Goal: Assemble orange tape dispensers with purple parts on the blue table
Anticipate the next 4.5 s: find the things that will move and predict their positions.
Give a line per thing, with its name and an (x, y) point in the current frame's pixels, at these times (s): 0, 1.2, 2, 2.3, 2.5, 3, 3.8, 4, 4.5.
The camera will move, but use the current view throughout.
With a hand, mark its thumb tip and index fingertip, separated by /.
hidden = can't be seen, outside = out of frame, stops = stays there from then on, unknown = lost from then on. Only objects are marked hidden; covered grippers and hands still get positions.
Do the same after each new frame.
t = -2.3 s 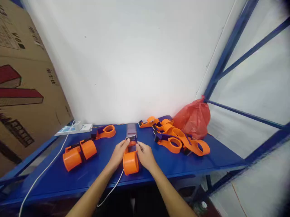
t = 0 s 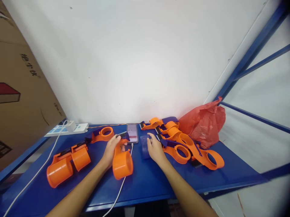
orange tape dispenser body: (122, 160) (131, 165) (129, 168) (129, 167) (128, 163) (129, 162) (127, 166) (129, 167) (129, 172)
small purple blade guard: (126, 136) (139, 146) (135, 149) (136, 148) (135, 149) (133, 146) (133, 148) (136, 150) (137, 152)
left hand: (121, 135)/(123, 140) (129, 141)/(130, 143) (131, 143)/(129, 146) (131, 142)/(130, 145) (128, 139)/(128, 143) (129, 141)/(131, 143) (130, 143)/(130, 146) (129, 141)/(129, 145) (133, 145)/(133, 149)
right hand: (148, 138)/(146, 134) (137, 146)/(135, 138) (135, 147)/(133, 146) (134, 146)/(132, 144) (134, 146)/(130, 140) (136, 147)/(131, 138) (135, 148)/(130, 141) (134, 148)/(130, 140) (134, 149)/(133, 147)

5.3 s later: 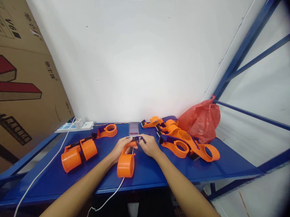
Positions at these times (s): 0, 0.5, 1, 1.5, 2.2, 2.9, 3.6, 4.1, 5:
orange tape dispenser body: (126, 162) (128, 156) (130, 157) (129, 157) (130, 160) (123, 152) (127, 158) (127, 158) (130, 161)
small purple blade guard: (140, 139) (148, 133) (145, 130) (142, 131) stops
thin metal blade: hidden (127, 134) (128, 135) (128, 135) (130, 136) (131, 136) (131, 135) stops
left hand: (133, 137)/(135, 142) (131, 134)/(132, 137) (132, 135)/(133, 138) (132, 134)/(133, 137) (133, 136)/(134, 139) (123, 128)/(128, 134) (130, 132)/(133, 138) (131, 133)/(133, 138) (131, 133)/(136, 139)
right hand: (139, 138)/(136, 140) (148, 128)/(147, 127) (147, 130)/(145, 127) (142, 142)/(140, 143) (146, 138)/(145, 138) (140, 137)/(140, 136) (143, 139)/(140, 137) (140, 143)/(143, 143) (142, 130)/(140, 129)

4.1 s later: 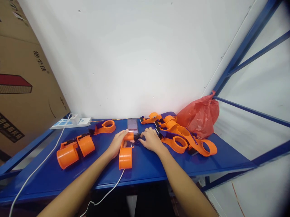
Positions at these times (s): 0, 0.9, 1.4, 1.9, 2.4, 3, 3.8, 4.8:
orange tape dispenser body: (126, 154) (128, 156) (131, 155) (119, 146) (120, 147) (120, 149) (126, 132) (117, 132)
orange tape dispenser body: (106, 127) (106, 127) (106, 127) (106, 127) (106, 127) (106, 127) (100, 128) (108, 114)
purple plastic cover: (99, 125) (99, 125) (99, 125) (99, 125) (99, 125) (99, 125) (97, 125) (105, 108)
thin metal blade: (130, 131) (132, 132) (132, 131) (143, 124) (142, 137) (127, 140) hidden hidden
left hand: (129, 129)/(131, 134) (130, 129)/(134, 135) (135, 132)/(136, 135) (120, 123)/(122, 133) (122, 124)/(124, 131) (123, 125)/(124, 134) (114, 124)/(115, 119) (112, 126)/(114, 120)
right hand: (139, 139)/(141, 139) (140, 126)/(139, 125) (135, 132)/(134, 134) (147, 123)/(146, 125) (141, 139)/(140, 140) (129, 141)/(129, 141) (124, 145)/(128, 126) (115, 142)/(116, 126)

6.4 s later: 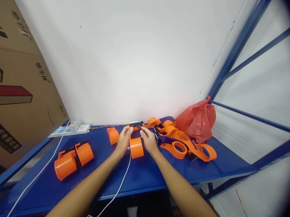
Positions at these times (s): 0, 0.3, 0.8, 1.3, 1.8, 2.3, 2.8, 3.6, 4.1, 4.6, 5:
orange tape dispenser body: (136, 144) (135, 149) (132, 149) (134, 148) (129, 149) (128, 147) (130, 148) (132, 155) stops
purple plastic cover: hidden hidden hidden hidden (141, 135) (149, 137) (146, 139) hidden hidden hidden hidden
small purple blade guard: (140, 124) (140, 127) (139, 128) (139, 127) (137, 128) (133, 127) (137, 129) (139, 138) (139, 139) (136, 137) (138, 139)
small black plastic clip: (135, 125) (134, 128) (133, 129) (133, 128) (131, 127) (127, 127) (131, 128) (132, 134) hidden hidden hidden
thin metal blade: (134, 122) (134, 126) (133, 126) (133, 126) hidden hidden (131, 125) (131, 132) stops
left hand: (132, 128)/(134, 127) (133, 131)/(134, 130) (131, 131)/(133, 130) (132, 131)/(134, 130) (127, 128)/(130, 133) (125, 127)/(128, 131) (129, 129)/(131, 132) (134, 132)/(133, 138) stops
right hand: (140, 130)/(137, 127) (138, 135)/(135, 134) (137, 135)/(134, 138) (139, 134)/(138, 140) (137, 135)/(139, 141) (153, 131)/(151, 122) (149, 137)/(146, 128) (137, 138)/(134, 130) (136, 139)/(133, 129) (138, 141)/(134, 132) (137, 140)/(133, 131)

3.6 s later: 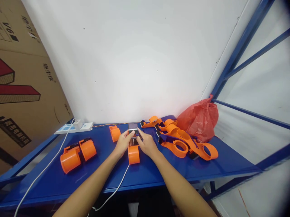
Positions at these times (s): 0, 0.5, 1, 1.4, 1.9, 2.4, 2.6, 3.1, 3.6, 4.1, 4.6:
orange tape dispenser body: (133, 151) (132, 150) (133, 151) (132, 151) (132, 153) (131, 152) (130, 148) (131, 150) (131, 152) (129, 147) (132, 155)
small purple blade guard: (140, 136) (139, 136) (137, 135) (139, 137) (140, 137) (145, 129) (146, 129) (146, 130) hidden hidden hidden
small black plastic clip: (133, 132) hidden hidden hidden hidden (134, 131) (129, 130) (131, 131) (136, 132) (141, 142) hidden
thin metal blade: (132, 130) (131, 129) (131, 131) (131, 130) (131, 131) (131, 129) (126, 128) (129, 129) (132, 131) (134, 132) (136, 134)
left hand: (135, 130)/(134, 136) (134, 129)/(132, 135) (135, 130)/(133, 138) (134, 130)/(133, 136) (135, 131)/(134, 137) (134, 130)/(134, 135) (131, 128)/(130, 134) (133, 129)/(132, 134) (132, 128)/(132, 133) (127, 125)/(130, 130) (134, 129)/(135, 135)
right hand: (138, 136)/(135, 128) (137, 137)/(134, 127) (139, 139)/(135, 130) (138, 137)/(134, 129) (137, 138)/(135, 132) (145, 129)/(142, 130) (147, 128)/(145, 131) (147, 131)/(144, 129) (138, 134)/(135, 130) (141, 145)/(139, 142) (139, 134)/(138, 134)

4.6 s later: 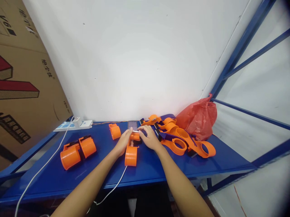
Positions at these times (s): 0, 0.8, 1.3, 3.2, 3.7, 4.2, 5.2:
orange tape dispenser body: (131, 152) (128, 147) (126, 144) (115, 127) (117, 126) stops
wide orange tape dispenser: (71, 156) (71, 156) (71, 156) (71, 156) (72, 149) (128, 109) (121, 152)
orange tape dispenser with purple cover: (88, 146) (88, 146) (88, 146) hidden hidden hidden (145, 141)
thin metal blade: (135, 131) (140, 131) (132, 134) (128, 140) stops
right hand: (139, 132)/(137, 132) (139, 131)/(138, 133) (135, 134)/(132, 133) (59, 151)/(72, 136) (82, 141)/(81, 139) (138, 109)/(133, 107) (140, 139)/(138, 136)

